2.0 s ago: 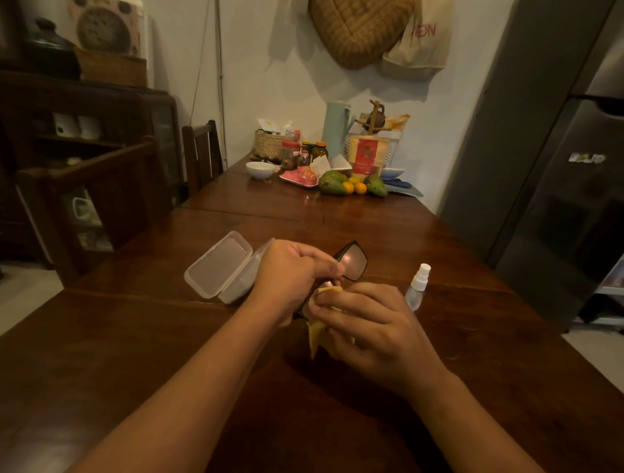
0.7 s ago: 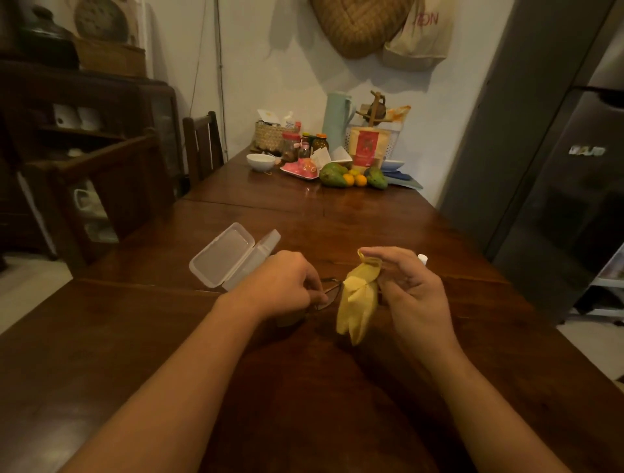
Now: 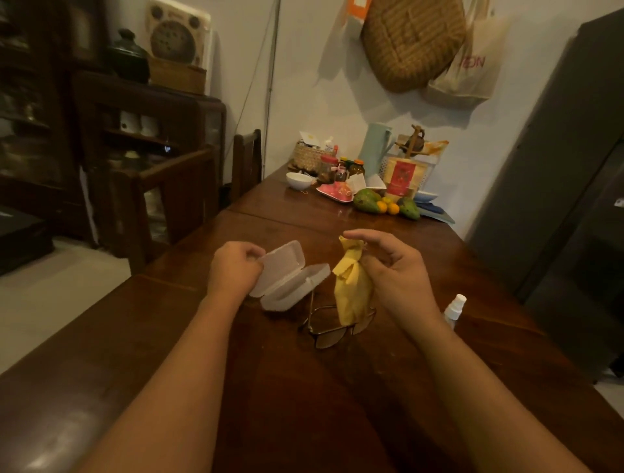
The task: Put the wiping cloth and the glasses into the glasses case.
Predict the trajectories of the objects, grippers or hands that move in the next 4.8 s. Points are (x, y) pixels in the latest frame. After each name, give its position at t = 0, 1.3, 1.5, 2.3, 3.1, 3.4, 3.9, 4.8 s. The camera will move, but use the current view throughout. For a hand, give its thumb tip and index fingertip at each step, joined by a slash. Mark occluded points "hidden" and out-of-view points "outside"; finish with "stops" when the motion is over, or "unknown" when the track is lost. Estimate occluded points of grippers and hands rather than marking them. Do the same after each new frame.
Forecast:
dark-framed glasses: (341, 330) (341, 330) (341, 330) (345, 330) (361, 330) (365, 332) (361, 334) (356, 328)
yellow wiping cloth: (352, 283) (271, 278) (283, 285) (323, 282) stops
translucent plastic glasses case: (288, 279) (268, 285) (269, 282) (290, 282) stops
left hand: (259, 260)/(263, 253) (265, 253)/(269, 242) (266, 253)/(270, 242) (263, 266)/(263, 229) (345, 301)/(343, 294) (343, 303)/(344, 296) (342, 300)/(345, 296) (342, 306)/(348, 307)
right hand: (363, 253)/(346, 232) (292, 270)/(284, 249) (309, 268)/(289, 258) (343, 309)/(338, 297) (380, 314)/(373, 312) (383, 315)/(377, 310) (380, 323)/(369, 317) (361, 329)/(360, 308)

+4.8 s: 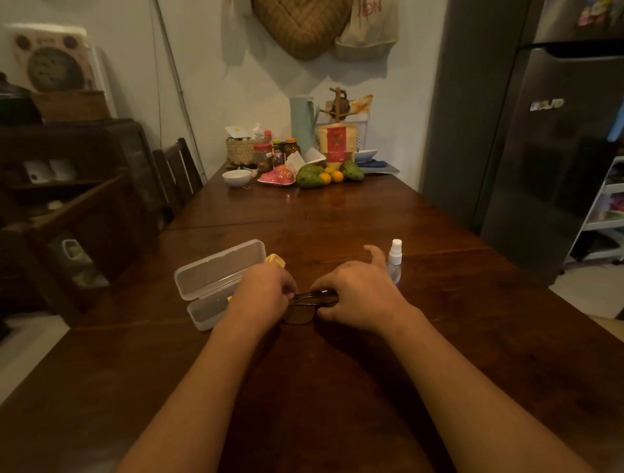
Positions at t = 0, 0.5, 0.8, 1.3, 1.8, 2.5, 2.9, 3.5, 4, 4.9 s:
dark-framed glasses: (315, 303) (316, 302) (309, 299) (294, 294) (277, 277) (260, 299) (253, 296) (242, 288) (248, 299) (254, 310)
translucent plastic glasses case: (221, 284) (221, 284) (221, 284) (233, 283) (250, 289) (245, 293) (244, 292) (250, 296) (246, 292) (250, 291)
left hand: (290, 289)/(299, 287) (233, 237)/(232, 218) (203, 253)/(186, 237) (208, 262)/(212, 260) (232, 266)/(236, 258) (233, 266)/(238, 256) (233, 264)/(238, 255) (232, 267)/(235, 257) (234, 269)/(235, 259) (238, 270)/(236, 257)
right hand: (313, 304)/(309, 284) (318, 299)/(313, 284) (313, 295)/(308, 281) (304, 294)/(298, 276) (292, 281)/(286, 263) (279, 291)/(256, 284) (274, 285)/(264, 289) (263, 281)/(246, 276) (274, 293)/(253, 288) (266, 246)/(253, 249)

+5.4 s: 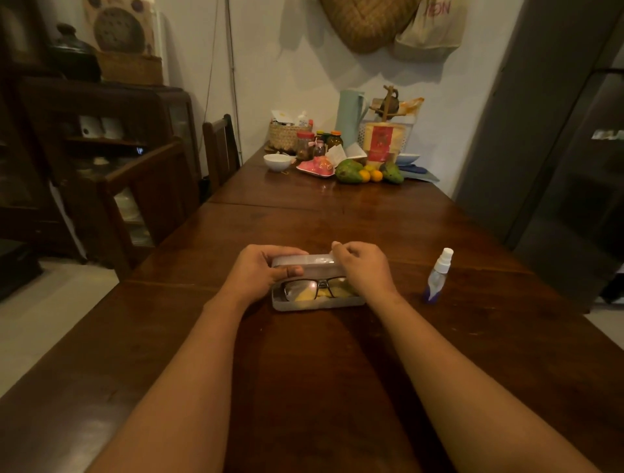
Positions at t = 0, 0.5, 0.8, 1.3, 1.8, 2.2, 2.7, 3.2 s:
translucent plastic glasses case: (315, 283) (324, 295) (339, 297) (343, 298) (342, 295) (347, 297) (338, 301) (339, 302)
left hand: (304, 270)/(307, 253) (313, 270)/(328, 272) (331, 272)/(326, 278) (336, 274)/(329, 283) (336, 274)/(324, 280) (338, 277)/(327, 286) (335, 291)/(337, 269) (328, 289)/(331, 276)
right hand: (336, 239)/(330, 258) (344, 267)/(340, 271) (355, 276)/(344, 275) (358, 280)/(350, 278) (351, 283)/(350, 280) (357, 282)/(349, 278) stops

